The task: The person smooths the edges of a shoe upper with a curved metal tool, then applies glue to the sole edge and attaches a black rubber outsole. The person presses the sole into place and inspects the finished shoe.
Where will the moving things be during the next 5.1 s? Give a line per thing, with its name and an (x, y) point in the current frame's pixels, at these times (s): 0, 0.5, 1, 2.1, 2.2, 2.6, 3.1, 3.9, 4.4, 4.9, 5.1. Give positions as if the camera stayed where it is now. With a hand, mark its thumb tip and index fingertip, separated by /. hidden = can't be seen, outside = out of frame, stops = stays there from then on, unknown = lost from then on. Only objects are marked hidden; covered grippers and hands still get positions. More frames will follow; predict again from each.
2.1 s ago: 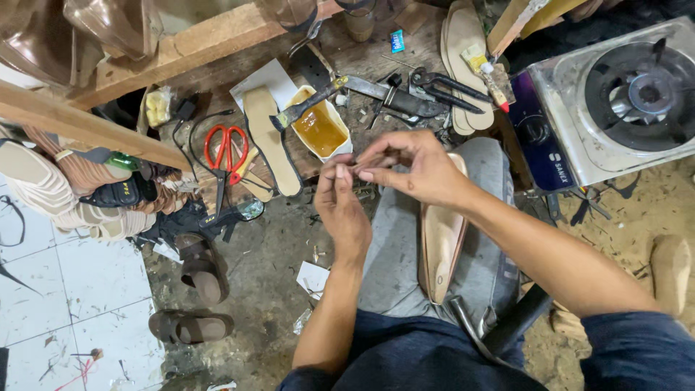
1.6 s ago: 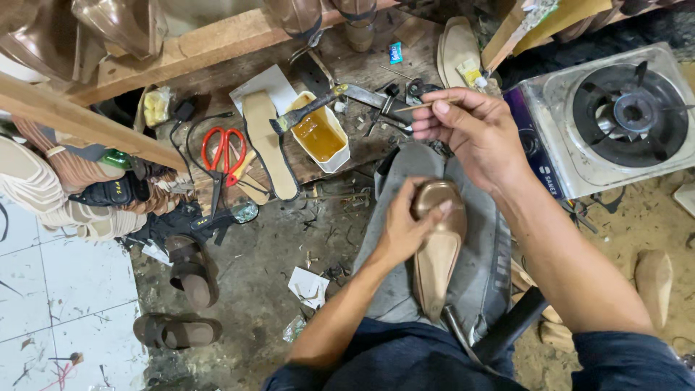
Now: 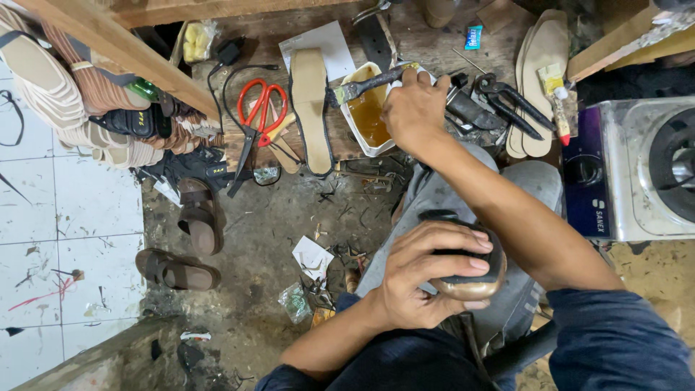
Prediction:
bronze shoe with black sole: (465, 264) (463, 259) (451, 253) (519, 252) (525, 260) (540, 280) (542, 271) (526, 251) (537, 264) (545, 274) (542, 271)
thin wooden stick: hidden hidden hidden (623, 197) (641, 249) (596, 283) (592, 268) (564, 240) (606, 282) (580, 269) (588, 272)
left hand: (489, 307)/(479, 266) (480, 294)/(468, 258) (469, 280)/(457, 243) (514, 256)/(511, 214) (518, 265)/(518, 225) (533, 277)/(534, 242) (535, 272)/(533, 229) (515, 253)/(515, 214) (529, 268)/(530, 231) (543, 281)/(543, 239) (541, 280)/(541, 239)
right hand: (389, 119)/(389, 117) (384, 118)/(384, 112) (401, 121)/(402, 112) (665, 209)/(639, 201) (669, 259)/(657, 251) (629, 295)/(629, 284) (608, 274)/(615, 267) (585, 247)/(586, 248) (642, 291)/(639, 278) (603, 275)/(610, 267) (621, 277)/(623, 270)

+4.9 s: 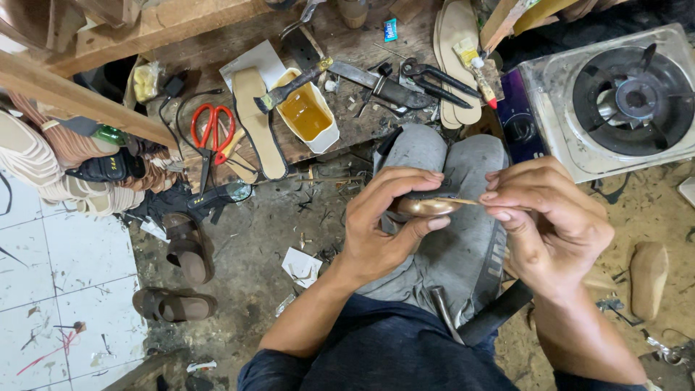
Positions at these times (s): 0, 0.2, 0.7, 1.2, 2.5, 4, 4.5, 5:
bronze shoe with black sole: (425, 207) (423, 207) (416, 206) (370, 202) (435, 187) (439, 192) (433, 191) (437, 199)
thin wooden stick: (469, 202) (473, 202) (469, 200) (474, 111) hidden hidden hidden hidden
left hand: (447, 222)/(434, 183) (446, 222)/(434, 183) (437, 219)/(423, 181) (371, 217)/(353, 183) (461, 217)/(452, 146) (463, 217)/(453, 165) (455, 218)/(441, 164) (457, 225)/(447, 174)
right hand: (486, 202)/(493, 195) (495, 199)/(501, 194) (494, 195)/(495, 192) (458, 122)/(461, 111) (461, 207)/(464, 186) (523, 209)/(536, 187) (458, 258)/(447, 210) (474, 283)/(470, 219)

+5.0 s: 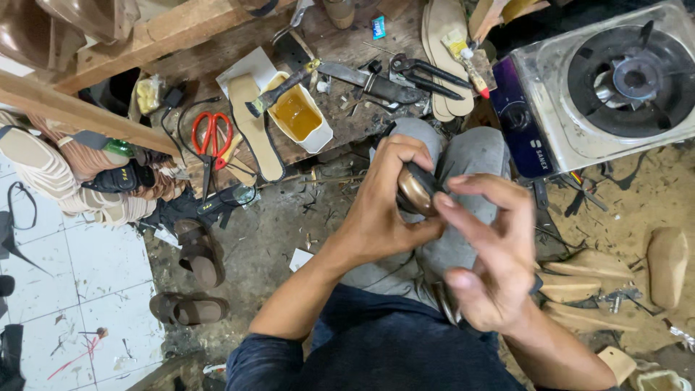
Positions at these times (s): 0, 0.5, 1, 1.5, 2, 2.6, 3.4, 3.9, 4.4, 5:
bronze shoe with black sole: (419, 190) (429, 201) (451, 213) (437, 209) (437, 216) (441, 219) (433, 187) (445, 199) (401, 151) (397, 138)
left hand: (441, 216)/(425, 164) (455, 221)/(436, 176) (468, 235)/(459, 187) (454, 230)/(442, 184) (464, 236)/(445, 192) (458, 243)/(452, 195) (458, 209)/(442, 159) (463, 221)/(454, 171) (445, 171)/(399, 119) (393, 133)/(391, 114)
right hand: (449, 271)/(446, 207) (525, 214)/(532, 199) (534, 211)/(546, 193) (497, 241)/(497, 226) (447, 299)/(448, 244) (452, 285)/(446, 227) (517, 206)/(526, 185) (510, 195)/(519, 166) (478, 201)/(484, 168) (421, 248)/(486, 191)

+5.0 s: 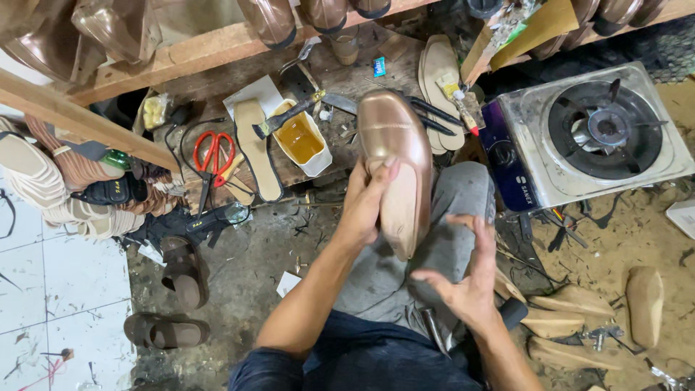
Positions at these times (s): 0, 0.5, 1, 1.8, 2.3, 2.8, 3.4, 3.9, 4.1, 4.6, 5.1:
bronze shoe with black sole: (395, 168) (458, 178) (464, 180) (181, 53) outside stops
bronze shoe upper on last: (119, 29) (119, 29) (119, 29) (119, 29) (119, 29) outside outside (239, 121) (356, 162) (428, 201) (401, 150)
left hand: (391, 163)/(389, 146) (416, 209)/(408, 166) (436, 208)/(422, 160) (146, 40)/(177, 21) outside outside outside (253, 181)/(222, 129) (366, 236)/(322, 177) (437, 200)/(432, 159) (410, 140)/(401, 110)
right hand: (416, 274)/(478, 222) (482, 255)/(482, 219) (500, 250)/(482, 211) (445, 238)/(449, 214) (465, 241)/(473, 217) (446, 223)/(446, 203) (460, 233)/(465, 209) (415, 227)/(411, 201) (417, 210)/(410, 180) (450, 220)/(447, 210) (474, 212)/(473, 198)

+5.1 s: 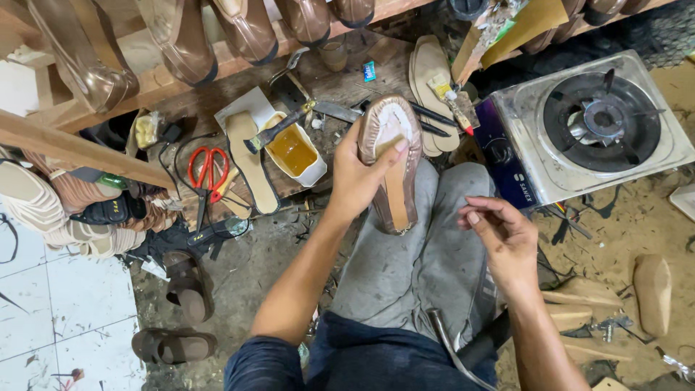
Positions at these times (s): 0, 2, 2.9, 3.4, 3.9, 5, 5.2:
bronze shoe upper on last: (391, 163) (433, 236) (435, 236) (433, 240) (433, 244) (450, 255) (459, 264)
black rubber outsole: (465, 9) hidden hidden (584, 57) (682, 34) (686, 80) (688, 17)
left hand: (402, 148)/(391, 118) (442, 208)/(444, 197) (442, 209)/(444, 199) (442, 211)/(446, 197) (438, 213)/(444, 203) (439, 221)/(452, 219) (449, 239)/(460, 233)

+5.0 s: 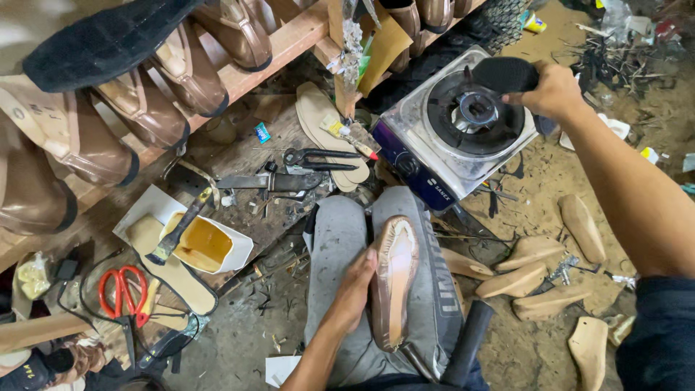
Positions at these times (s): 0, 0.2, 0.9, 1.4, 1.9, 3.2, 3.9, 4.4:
bronze shoe upper on last: (394, 280) (403, 289) (407, 304) (400, 295) (381, 287) (290, 244) (286, 236) (288, 234)
black rubber outsole: (506, 76) (485, 32) (503, 76) (512, 68) hidden (354, 242) (327, 256) (326, 257)
left hand: (373, 253)/(385, 243) (384, 270)/(395, 256) (384, 289)/(401, 275) (375, 276)/(386, 278) (393, 310)/(376, 266) (254, 237)/(271, 196) (302, 237)/(285, 205) (300, 237)/(287, 208)
right hand: (495, 99)/(525, 70) (470, 59)/(503, 25) (490, 95)/(516, 81) (504, 94)/(532, 66) unknown

